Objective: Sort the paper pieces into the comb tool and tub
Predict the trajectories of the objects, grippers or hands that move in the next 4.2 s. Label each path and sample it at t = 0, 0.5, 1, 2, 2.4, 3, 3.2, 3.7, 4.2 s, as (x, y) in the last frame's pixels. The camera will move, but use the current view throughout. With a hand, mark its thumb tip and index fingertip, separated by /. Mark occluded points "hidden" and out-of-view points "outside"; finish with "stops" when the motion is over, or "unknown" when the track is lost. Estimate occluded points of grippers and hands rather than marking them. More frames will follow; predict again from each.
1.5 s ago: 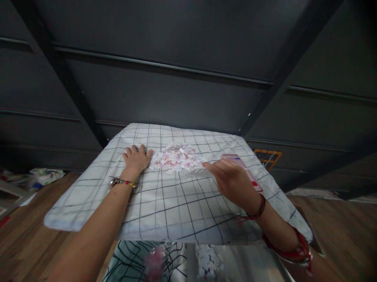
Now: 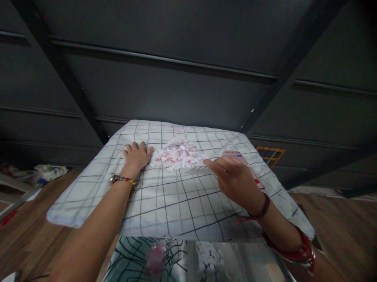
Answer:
white plastic comb tool: (200, 166) (198, 168) (196, 161) (214, 177) (240, 219) (246, 217) (249, 224) (260, 236) (198, 163)
left hand: (151, 147)/(144, 145) (151, 147)/(143, 144) (151, 148)/(143, 144) (152, 148)/(144, 145) (152, 146)/(143, 144) (193, 180)/(194, 163) (201, 227)/(208, 201) (194, 224)/(204, 203) (140, 145)/(141, 142)
right hand: (219, 169)/(202, 165) (218, 170)/(202, 167) (214, 163)/(199, 159) (237, 173)/(220, 175) (267, 206)/(248, 209) (277, 213)/(255, 212) (284, 221)/(259, 223) (302, 232)/(274, 235) (214, 161)/(197, 159)

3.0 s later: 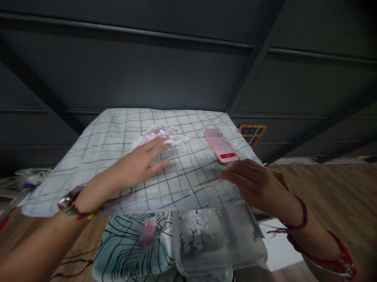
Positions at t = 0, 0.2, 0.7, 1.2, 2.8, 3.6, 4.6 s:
white plastic comb tool: (211, 184) (212, 189) (219, 196) (169, 143) (171, 146) (169, 152) (145, 178)
left hand: (166, 160)/(168, 144) (175, 200)/(184, 177) (172, 199)/(182, 181) (113, 134)/(116, 131) (126, 143)/(123, 138) stops
right hand: (235, 176)/(218, 179) (239, 181)/(221, 187) (250, 187)/(229, 193) (184, 139)/(168, 139) (189, 143)/(176, 142) (188, 149)/(173, 150) (166, 177)/(149, 173)

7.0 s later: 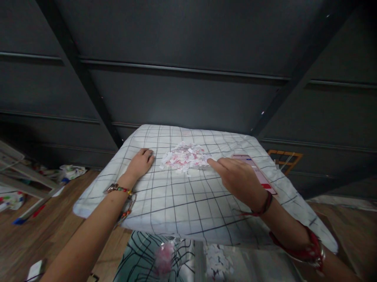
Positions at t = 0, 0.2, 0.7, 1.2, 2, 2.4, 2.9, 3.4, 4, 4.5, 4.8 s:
white plastic comb tool: (204, 165) (202, 167) (200, 166) (207, 166) (204, 169) (203, 171) (200, 175) (202, 176) (209, 189) (214, 193) (231, 211)
right hand: (224, 166)/(210, 164) (221, 167)/(208, 165) (218, 165)/(206, 166) (230, 165)/(214, 165) (220, 168)/(210, 169) (222, 170)/(210, 171) (218, 172)/(206, 174) (220, 173)/(207, 175) (227, 181)/(212, 184) (230, 185)/(216, 190) (253, 201)/(236, 205)

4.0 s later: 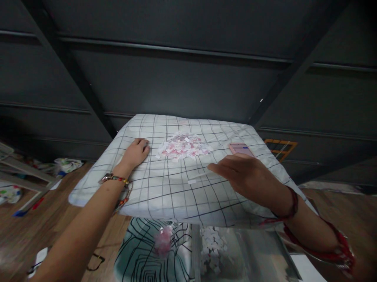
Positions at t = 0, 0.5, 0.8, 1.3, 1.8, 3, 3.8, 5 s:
white plastic comb tool: (204, 175) (209, 179) (225, 196) (242, 213) (210, 167) (207, 157) (201, 162) (207, 158)
right hand: (222, 167)/(207, 170) (225, 171)/(211, 176) (246, 185)/(230, 190) (266, 204)/(248, 208) (229, 162)/(216, 164) (226, 153)/(213, 151) (220, 160)/(206, 158) (227, 158)/(214, 156)

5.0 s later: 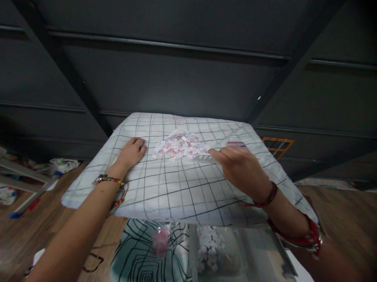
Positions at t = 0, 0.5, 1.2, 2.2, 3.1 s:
white plastic comb tool: (204, 157) (200, 161) (193, 176) (184, 194) (194, 140)
right hand: (224, 157)/(211, 155) (220, 162)/(203, 160) (217, 176)/(198, 174) (208, 190)/(191, 190) (210, 137)/(197, 137)

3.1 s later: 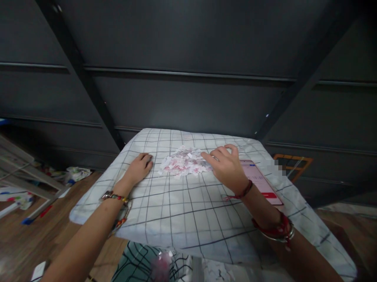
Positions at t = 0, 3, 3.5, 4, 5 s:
white plastic comb tool: (199, 159) (214, 175) (214, 171) (213, 177) (214, 177)
pile of pink and white paper pieces: (184, 163) (193, 165) stops
right hand: (216, 157)/(203, 156) (227, 164)/(219, 168) (228, 163)/(219, 166) (226, 166)/(219, 172) (227, 169)/(221, 176)

